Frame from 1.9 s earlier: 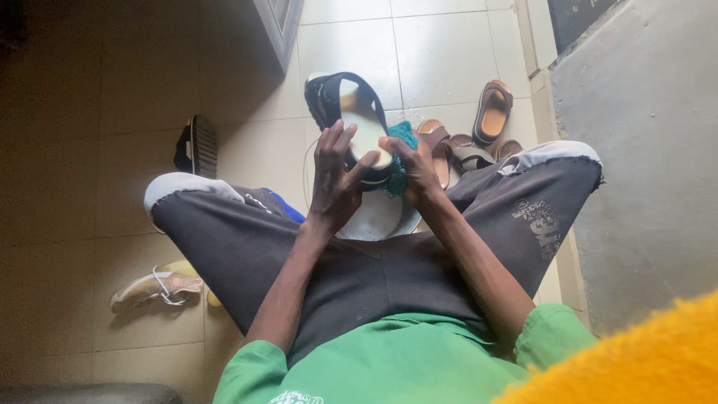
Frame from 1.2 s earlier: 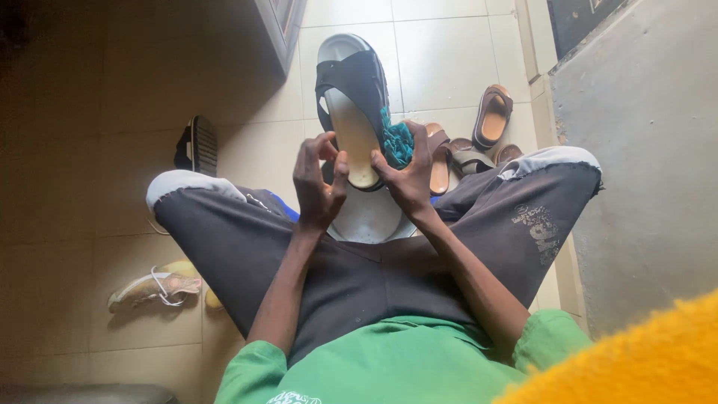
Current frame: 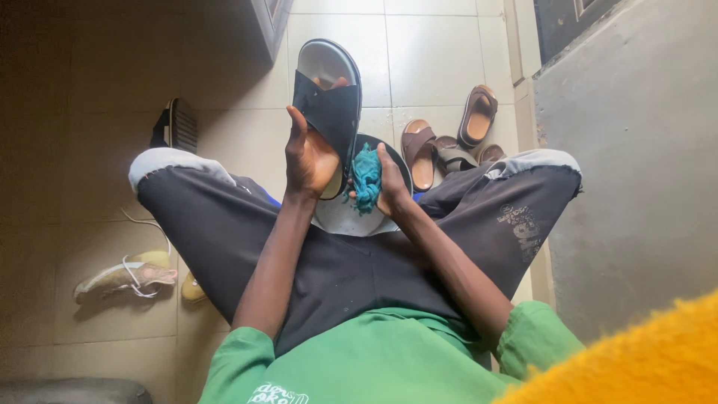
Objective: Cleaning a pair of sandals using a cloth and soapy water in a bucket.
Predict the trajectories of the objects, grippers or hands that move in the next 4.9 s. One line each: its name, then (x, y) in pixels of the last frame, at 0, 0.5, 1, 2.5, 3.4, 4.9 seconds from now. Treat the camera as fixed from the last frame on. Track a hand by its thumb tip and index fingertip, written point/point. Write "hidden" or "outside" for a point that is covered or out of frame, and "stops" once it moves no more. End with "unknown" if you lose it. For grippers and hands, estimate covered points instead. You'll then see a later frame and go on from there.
black cross-strap sandal: (328, 114) (335, 140) (335, 138) (323, 146) (323, 159) (340, 128)
teal cleaning cloth: (366, 176) (374, 178) (380, 161) (379, 131) (369, 147) (394, 144)
left hand: (287, 108)/(321, 77) (376, 161)/(379, 182) (390, 166)/(387, 158) (368, 168)/(373, 176) (366, 204)/(365, 195) (329, 155)/(344, 123)
right hand: (381, 142)/(356, 161) (390, 143)/(371, 156) (390, 146)/(374, 151) (374, 140)/(372, 127) (359, 153)/(362, 143) (393, 126)/(413, 107)

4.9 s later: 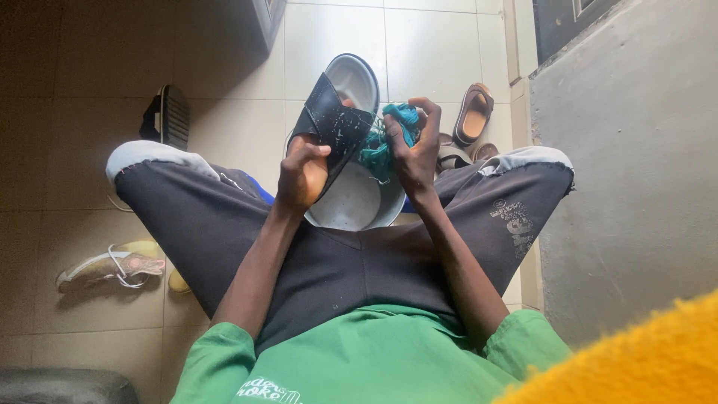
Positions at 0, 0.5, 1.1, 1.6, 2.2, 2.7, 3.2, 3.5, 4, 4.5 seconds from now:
black cross-strap sandal: (334, 121) (342, 127) (343, 128) (339, 131) (333, 134) (340, 141) (347, 140) (326, 133) stops
teal cleaning cloth: (388, 139) (369, 132) (378, 121) (374, 138) (366, 149) (383, 138) (389, 129) (359, 153) (366, 152) (376, 145)
left hand: (323, 148)/(338, 116) (345, 155)/(348, 157) (348, 154)/(362, 137) (341, 150)/(356, 117) (298, 125)/(325, 98) (301, 125)/(333, 105) (315, 130)/(343, 105) (289, 122)/(319, 99) (295, 125)/(322, 100) (343, 169)/(350, 139)
right hand: (388, 121)/(409, 102) (374, 132)/(373, 117) (376, 126)/(379, 117) (367, 145)/(366, 132) (364, 150)/(363, 139) (385, 128)/(389, 117) (386, 126)/(389, 112) (353, 151)/(356, 136) (363, 144)/(364, 132) (376, 137)/(377, 127)

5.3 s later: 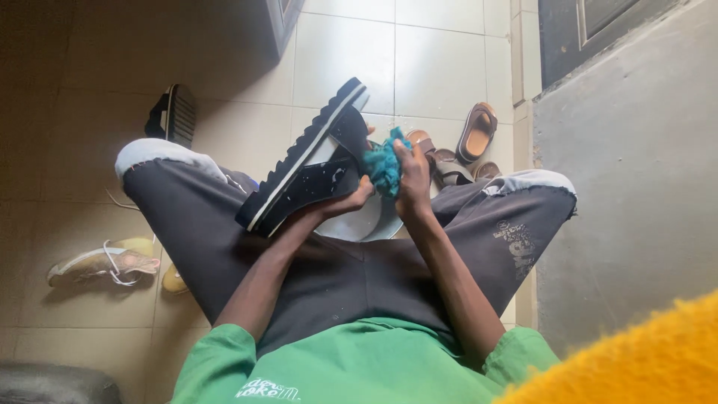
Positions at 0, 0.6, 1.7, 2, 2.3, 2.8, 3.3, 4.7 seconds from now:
black cross-strap sandal: (307, 160) (307, 143) (308, 150) (320, 149) (318, 148) (332, 127) (326, 120) (337, 125)
teal cleaning cloth: (385, 164) (333, 149) (365, 131) (382, 128) (356, 144) (380, 157) (352, 183) (386, 148)
left hand: (363, 179)/(360, 134) (349, 168)/(346, 137) (356, 178)/(360, 171) (354, 164)/(373, 170) (323, 116)/(372, 121) (290, 100)/(344, 87) (264, 94)/(313, 71) (335, 126)/(343, 124)
right hand: (398, 142)/(391, 140) (333, 174)/(333, 135) (366, 151)/(370, 125) (371, 138)/(384, 116) (354, 167)/(360, 140) (375, 167)/(380, 143) (329, 194)/(353, 156) (379, 124)/(388, 118)

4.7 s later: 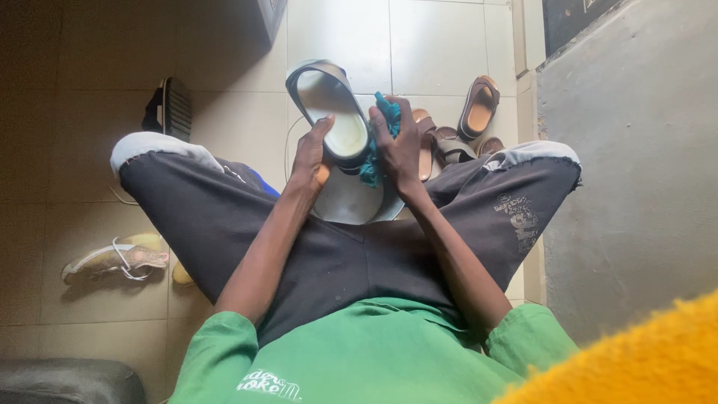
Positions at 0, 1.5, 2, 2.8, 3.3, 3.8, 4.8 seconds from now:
black cross-strap sandal: (331, 114) (317, 89) (328, 101) (322, 109) (322, 103) (311, 84) (269, 87)
teal cleaning cloth: (380, 137) (356, 135) (380, 138) (356, 175) (358, 183) (348, 180) (374, 178)
left hand: (329, 115)/(338, 114) (286, 108)/(331, 93) (286, 106)/(342, 95) (292, 108)/(335, 136) (282, 112)/(327, 119) (273, 86)/(324, 94) (232, 100)/(270, 82)
right hand: (373, 112)/(382, 105) (359, 156)/(366, 113) (378, 133)/(398, 110) (349, 150)/(352, 139) (349, 153)/(349, 141) (352, 162)/(347, 149) (374, 150)/(369, 149)

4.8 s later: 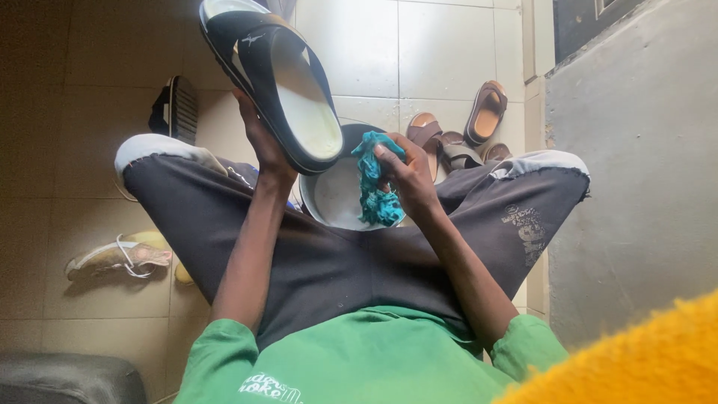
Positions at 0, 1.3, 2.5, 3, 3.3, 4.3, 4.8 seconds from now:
black cross-strap sandal: (273, 85) (287, 98) (308, 108) (314, 112) (317, 113) (367, 137) (389, 161)
teal cleaning cloth: (377, 177) (370, 172) (351, 210) (351, 210) (351, 210) (351, 210) hidden
left hand: (236, 97)/(274, 80) (248, 108)/(294, 108) (279, 123)/(323, 131) (286, 123)/(309, 122) (289, 123)/(311, 132) (339, 137)/(350, 115) (362, 158)/(371, 137)
right hand: (377, 150)/(371, 149) (384, 153)/(375, 152) (388, 149)/(376, 142) (395, 144)/(383, 136) (383, 149)/(370, 144) (421, 119)/(418, 103) (435, 127)/(436, 96)

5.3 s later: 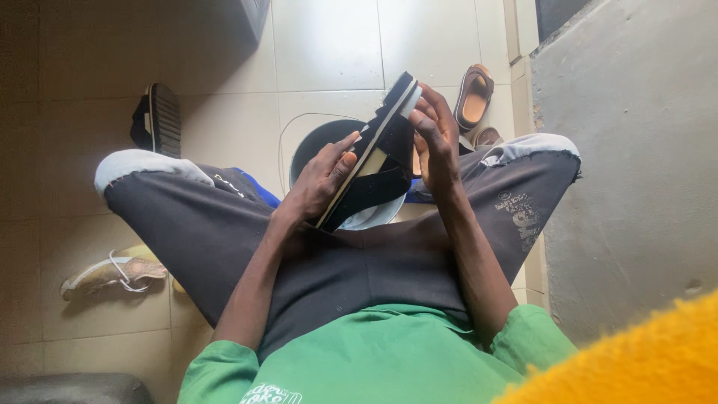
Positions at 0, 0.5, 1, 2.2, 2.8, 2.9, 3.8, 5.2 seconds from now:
black cross-strap sandal: (374, 156) (373, 158) (370, 158) (369, 158) (367, 155) (365, 151) (344, 89) (327, 112)
left hand: (347, 155)/(354, 133) (352, 161)/(354, 134) (349, 162)/(351, 133) (349, 162)/(350, 134) (349, 163)/(345, 133) (341, 157)/(343, 128) (295, 106)/(326, 131) (291, 118)/(329, 150)
right hand: (416, 118)/(417, 85) (419, 122)/(418, 86) (416, 127)/(413, 85) (417, 121)/(414, 84) (413, 129)/(411, 83) (415, 127)/(410, 79) (320, 181)/(315, 155) (333, 229)/(335, 212)

